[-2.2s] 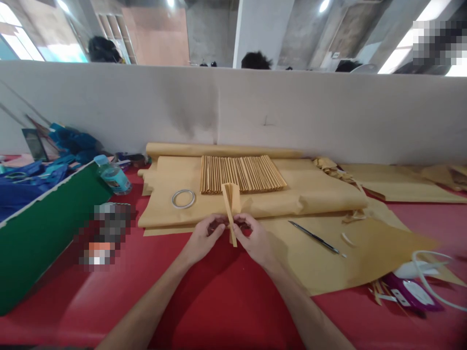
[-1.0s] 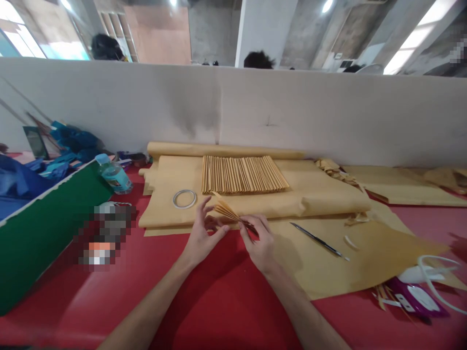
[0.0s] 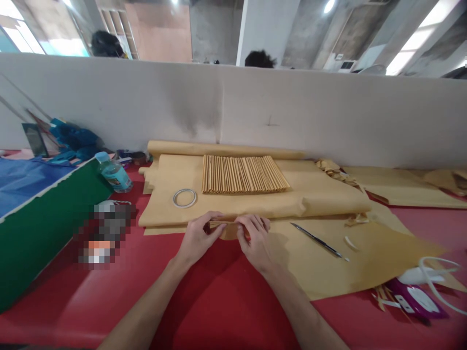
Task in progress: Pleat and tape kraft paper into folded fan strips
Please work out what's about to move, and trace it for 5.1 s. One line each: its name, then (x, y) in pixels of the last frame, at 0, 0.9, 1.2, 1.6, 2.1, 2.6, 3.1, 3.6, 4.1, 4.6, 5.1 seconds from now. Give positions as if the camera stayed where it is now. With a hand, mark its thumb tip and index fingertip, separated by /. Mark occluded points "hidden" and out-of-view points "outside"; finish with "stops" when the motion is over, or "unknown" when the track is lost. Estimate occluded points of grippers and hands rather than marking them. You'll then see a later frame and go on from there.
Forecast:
pleated kraft paper strip: (229, 227) (229, 231) (224, 231) (226, 231) (228, 229) (228, 227) (227, 228) (227, 225) (243, 209) (248, 214) (242, 209)
left hand: (224, 224)/(224, 216) (218, 219)/(225, 221) (219, 219)/(225, 220) (230, 234)/(229, 221) (227, 231)/(224, 216) (226, 228)/(222, 214) (224, 227)/(222, 220) (225, 225)/(227, 221) (221, 217)/(222, 208) (234, 233)/(232, 224) (233, 232)/(234, 229)
right hand: (242, 226)/(234, 224) (241, 224)/(234, 223) (229, 232)/(226, 221) (230, 231)/(228, 223) (230, 231)/(227, 224) (228, 235)/(226, 224) (229, 233)/(226, 225) (235, 225)/(235, 222) (224, 235)/(228, 227) (234, 225)/(233, 227) (231, 228)/(229, 228)

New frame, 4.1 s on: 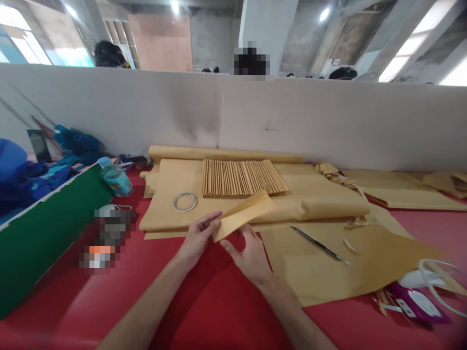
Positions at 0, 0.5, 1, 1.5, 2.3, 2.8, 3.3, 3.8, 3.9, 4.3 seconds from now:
left hand: (220, 221)/(221, 212) (234, 237)/(232, 228) (233, 236)/(233, 234) (232, 237)/(235, 234) (236, 241)/(237, 234) (235, 238)/(239, 234) (235, 237)/(234, 238) (234, 235)/(233, 236) stops
right hand: (223, 240)/(227, 231) (233, 229)/(232, 231) (230, 232)/(229, 232) (229, 232)/(226, 233) (232, 230)/(229, 234) (231, 230)/(232, 228) (231, 230)/(232, 231) (229, 230)/(233, 240) (229, 229)/(232, 240) (230, 229)/(227, 230)

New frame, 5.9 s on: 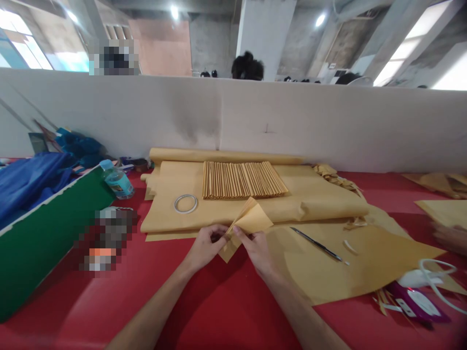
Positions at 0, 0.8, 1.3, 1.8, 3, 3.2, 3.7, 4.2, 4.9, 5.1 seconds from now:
pleated kraft paper strip: (244, 226) (241, 229) (237, 235) (235, 238) (231, 250) (230, 252) (227, 258) (220, 262) (215, 270) (216, 269)
left hand: (235, 236)/(235, 234) (234, 234)/(236, 237) (231, 233)/(232, 236) (233, 234)/(233, 237) (236, 236)/(237, 239) (236, 234)/(238, 237) (235, 235)/(237, 239) (233, 236)/(237, 240) (233, 236)/(231, 248) (234, 237)/(233, 247)

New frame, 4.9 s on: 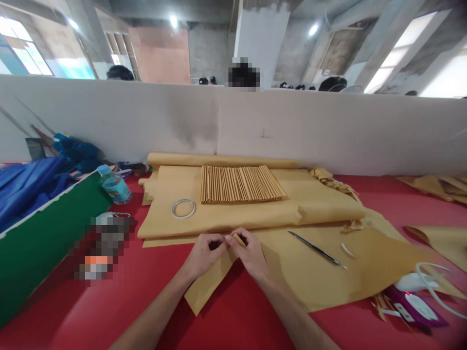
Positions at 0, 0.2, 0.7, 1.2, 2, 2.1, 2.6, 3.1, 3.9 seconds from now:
pleated kraft paper strip: (213, 275) (214, 274) (231, 264) (247, 250) (238, 249) (238, 237) (230, 245) (222, 232) (228, 261)
left hand: (231, 240)/(229, 252) (232, 241)/(231, 251) (234, 246)/(227, 257) (237, 258)/(233, 258) (233, 247)/(233, 254) (230, 241)/(230, 246) (226, 234)/(225, 239) (219, 232)/(205, 209) (214, 265)/(221, 263)
right hand: (227, 236)/(230, 241) (231, 232)/(232, 242) (247, 220)/(244, 228) (264, 212)/(260, 221) (255, 213)/(253, 212) (252, 214)/(252, 208) (229, 236)/(225, 233) (224, 250)/(221, 242) (240, 264)/(230, 261)

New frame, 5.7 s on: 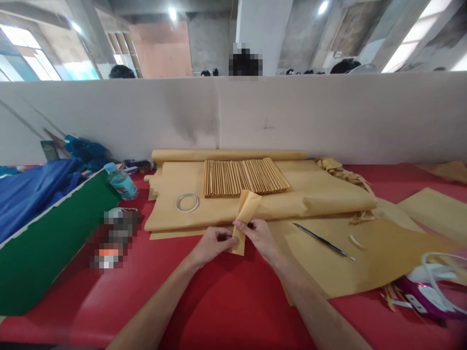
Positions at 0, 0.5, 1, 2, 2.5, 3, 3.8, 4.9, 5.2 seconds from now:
pleated kraft paper strip: (244, 223) (243, 220) (246, 217) (245, 221) (240, 229) (235, 239) (231, 244) (225, 256) (222, 259)
left hand: (241, 239)/(236, 247) (242, 239)/(237, 245) (241, 236)/(238, 247) (239, 234)/(238, 244) (238, 231)/(239, 237) (237, 229)/(239, 236) (236, 228)/(231, 240) (237, 229)/(238, 235) (237, 229)/(236, 240)

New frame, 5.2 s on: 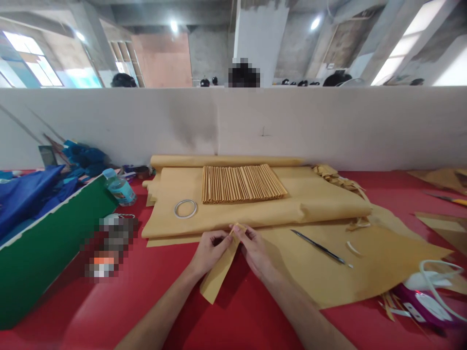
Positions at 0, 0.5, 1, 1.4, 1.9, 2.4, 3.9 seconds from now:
pleated kraft paper strip: (220, 266) (218, 272) (232, 256) (253, 241) (246, 224) (242, 246) (231, 221)
left hand: (235, 235)/(234, 247) (233, 235)/(233, 243) (236, 243)/(229, 253) (238, 255)/(231, 260) (235, 244)/(229, 249) (224, 235)/(229, 234) (220, 227)/(223, 222)
right hand: (236, 226)/(233, 230) (233, 228)/(232, 233) (245, 219)/(245, 221) (267, 209)/(268, 211) (243, 221)/(243, 219) (232, 242)/(227, 233) (232, 231)/(238, 229)

